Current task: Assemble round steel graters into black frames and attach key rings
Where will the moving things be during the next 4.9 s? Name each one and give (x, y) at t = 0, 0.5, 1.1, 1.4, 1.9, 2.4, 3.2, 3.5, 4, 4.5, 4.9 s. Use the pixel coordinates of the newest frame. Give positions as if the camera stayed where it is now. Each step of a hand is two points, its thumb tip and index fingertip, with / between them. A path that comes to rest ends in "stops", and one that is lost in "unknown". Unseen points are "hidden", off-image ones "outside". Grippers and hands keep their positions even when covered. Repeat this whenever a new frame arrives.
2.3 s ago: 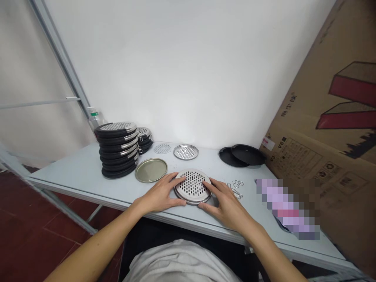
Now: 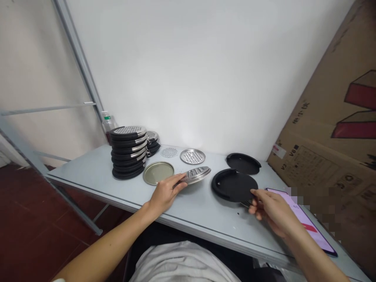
round perforated steel grater: (196, 175) (195, 174) (203, 178) (232, 188) (210, 193) (209, 194) (203, 194) (202, 193) (202, 194) (204, 191) (200, 166)
round black frame: (234, 186) (202, 198) (204, 205) (202, 197) (199, 197) (198, 198) (199, 197) (199, 196) (200, 196) (201, 194) (197, 176)
left hand: (186, 185)/(187, 175) (186, 182)/(187, 174) (193, 197)/(194, 182) (194, 217)/(192, 175) (192, 216)/(196, 186) (192, 218)/(195, 188) (193, 219)/(191, 189) (193, 218)/(190, 188) (193, 218)/(195, 188) (196, 212)/(197, 187) (183, 182)/(182, 168)
right hand: (248, 191)/(254, 201) (217, 194)/(227, 205) (217, 181)/(218, 169) (246, 186)/(247, 174) (226, 211)/(223, 185) (223, 210)/(222, 187) (215, 212)/(217, 186) (216, 214)/(216, 186) (219, 213)/(216, 189) (219, 211)/(219, 185) (221, 210)/(223, 180)

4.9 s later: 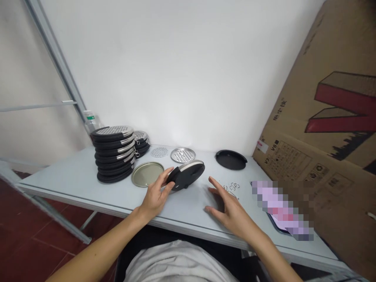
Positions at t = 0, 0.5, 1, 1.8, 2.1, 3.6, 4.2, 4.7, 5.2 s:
round black frame: (186, 175) (193, 187) (190, 191) (191, 192) (190, 192) stops
small metal key ring: hidden hidden hidden hidden hidden (228, 187) (191, 180) stops
left hand: (172, 183)/(171, 168) (180, 189)/(179, 171) (183, 206)/(180, 177) (184, 205)/(182, 179) (182, 201)/(177, 174) (197, 178)/(196, 178) (190, 181)/(193, 178) (188, 179)/(191, 178) (188, 178)/(190, 177)
right hand: (210, 207)/(211, 178) (204, 209)/(207, 182) (204, 210)/(204, 185) (203, 209)/(204, 187) (232, 191)/(228, 189) (229, 187)/(228, 191) (192, 178)/(195, 184) (193, 183)/(191, 188) (191, 181)/(188, 188)

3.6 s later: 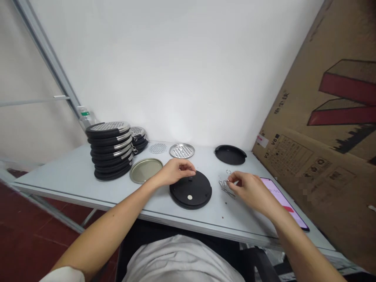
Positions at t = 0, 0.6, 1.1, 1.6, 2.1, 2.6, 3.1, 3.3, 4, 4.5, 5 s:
small metal key ring: (228, 182) (191, 176) (190, 176) (189, 174) (190, 170) (192, 173) (192, 174) (191, 175) (190, 172) (193, 160) (190, 167)
left hand: (196, 173)/(195, 174) (189, 177)/(192, 174) (187, 175)/(190, 174) (187, 174)/(189, 173) (189, 172)/(189, 167) (191, 177)/(193, 173) (190, 176)/(192, 174) (189, 175)/(191, 171) (188, 173)/(190, 170) (192, 161)/(194, 160) (187, 167)/(191, 164)
right hand: (229, 182)/(228, 185) (191, 174)/(194, 179) (192, 179)/(190, 184) (190, 177)/(187, 184) (195, 172)/(189, 177) (195, 174)/(187, 176) (195, 177)/(187, 181) (192, 176)/(189, 183) (190, 175)/(193, 172) (195, 162)/(193, 161) (195, 168)/(192, 166)

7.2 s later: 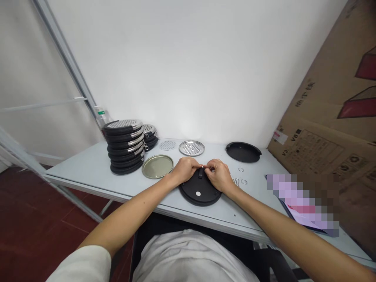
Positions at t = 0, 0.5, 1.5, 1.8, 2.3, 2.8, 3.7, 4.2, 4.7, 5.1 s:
round perforated steel grater: hidden hidden hidden (194, 168) (202, 173) (202, 175) (156, 110) (123, 115) stops
round black frame: (200, 186) (200, 186) (199, 169) (191, 169) (200, 176) (200, 178) (152, 113) (119, 119) stops
left hand: (198, 167)/(204, 169) (199, 166)/(205, 163) (190, 178)/(193, 163) (176, 164)/(179, 155) (191, 192)/(190, 170) (190, 195)/(191, 175) (145, 120)/(139, 111) (110, 125)/(107, 120) (103, 122)/(98, 114) (174, 179)/(174, 169)
right hand: (208, 169)/(206, 172) (209, 168)/(204, 167) (216, 154)/(209, 160) (208, 161)/(205, 167) (209, 158)/(209, 167) (209, 159)/(209, 169) (216, 152)/(208, 159) (213, 154)/(205, 161) (211, 156)/(205, 162) (216, 153)/(211, 158)

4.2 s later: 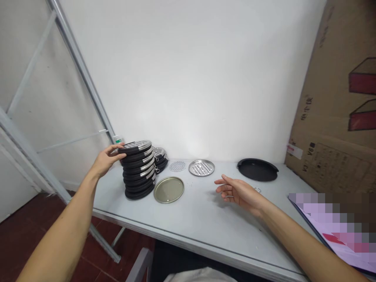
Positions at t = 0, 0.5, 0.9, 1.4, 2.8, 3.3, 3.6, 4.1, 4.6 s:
olive-gold round metal tray: (169, 190) (169, 190) (169, 188) (221, 206) (219, 213) (217, 212) (218, 212) (217, 211) (221, 217)
thin perforated metal disc: (177, 166) (177, 166) (177, 166) (177, 166) (185, 175) (185, 177) (185, 175) (189, 177) (219, 207)
left hand: (128, 155)/(125, 149) (122, 152)/(118, 145) (186, 204)/(185, 193) (268, 259)/(251, 219) (190, 178)/(184, 176) (192, 180)/(187, 173) (190, 178)/(185, 173) (195, 180)/(193, 173) (222, 220)/(218, 192)
right hand: (222, 176)/(216, 183) (221, 178)/(216, 184) (226, 174)/(222, 180) (227, 188)/(227, 189) (226, 191)/(222, 189) (226, 191)/(222, 189) (225, 191)/(222, 189) (230, 188)/(224, 185) (234, 187)/(225, 183)

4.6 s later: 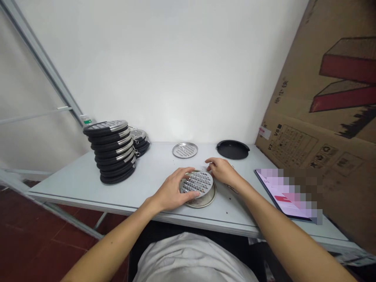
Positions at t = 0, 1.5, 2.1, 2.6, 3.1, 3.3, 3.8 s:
left hand: (198, 195)/(196, 170) (187, 211)/(190, 181) (189, 213)/(187, 186) (187, 210)/(191, 182) (188, 209)/(188, 178) (187, 210)/(189, 177) (188, 209)/(188, 181)
right hand: (211, 165)/(204, 163) (201, 176)/(201, 170) (204, 170)/(204, 168) (200, 177)/(199, 173) stops

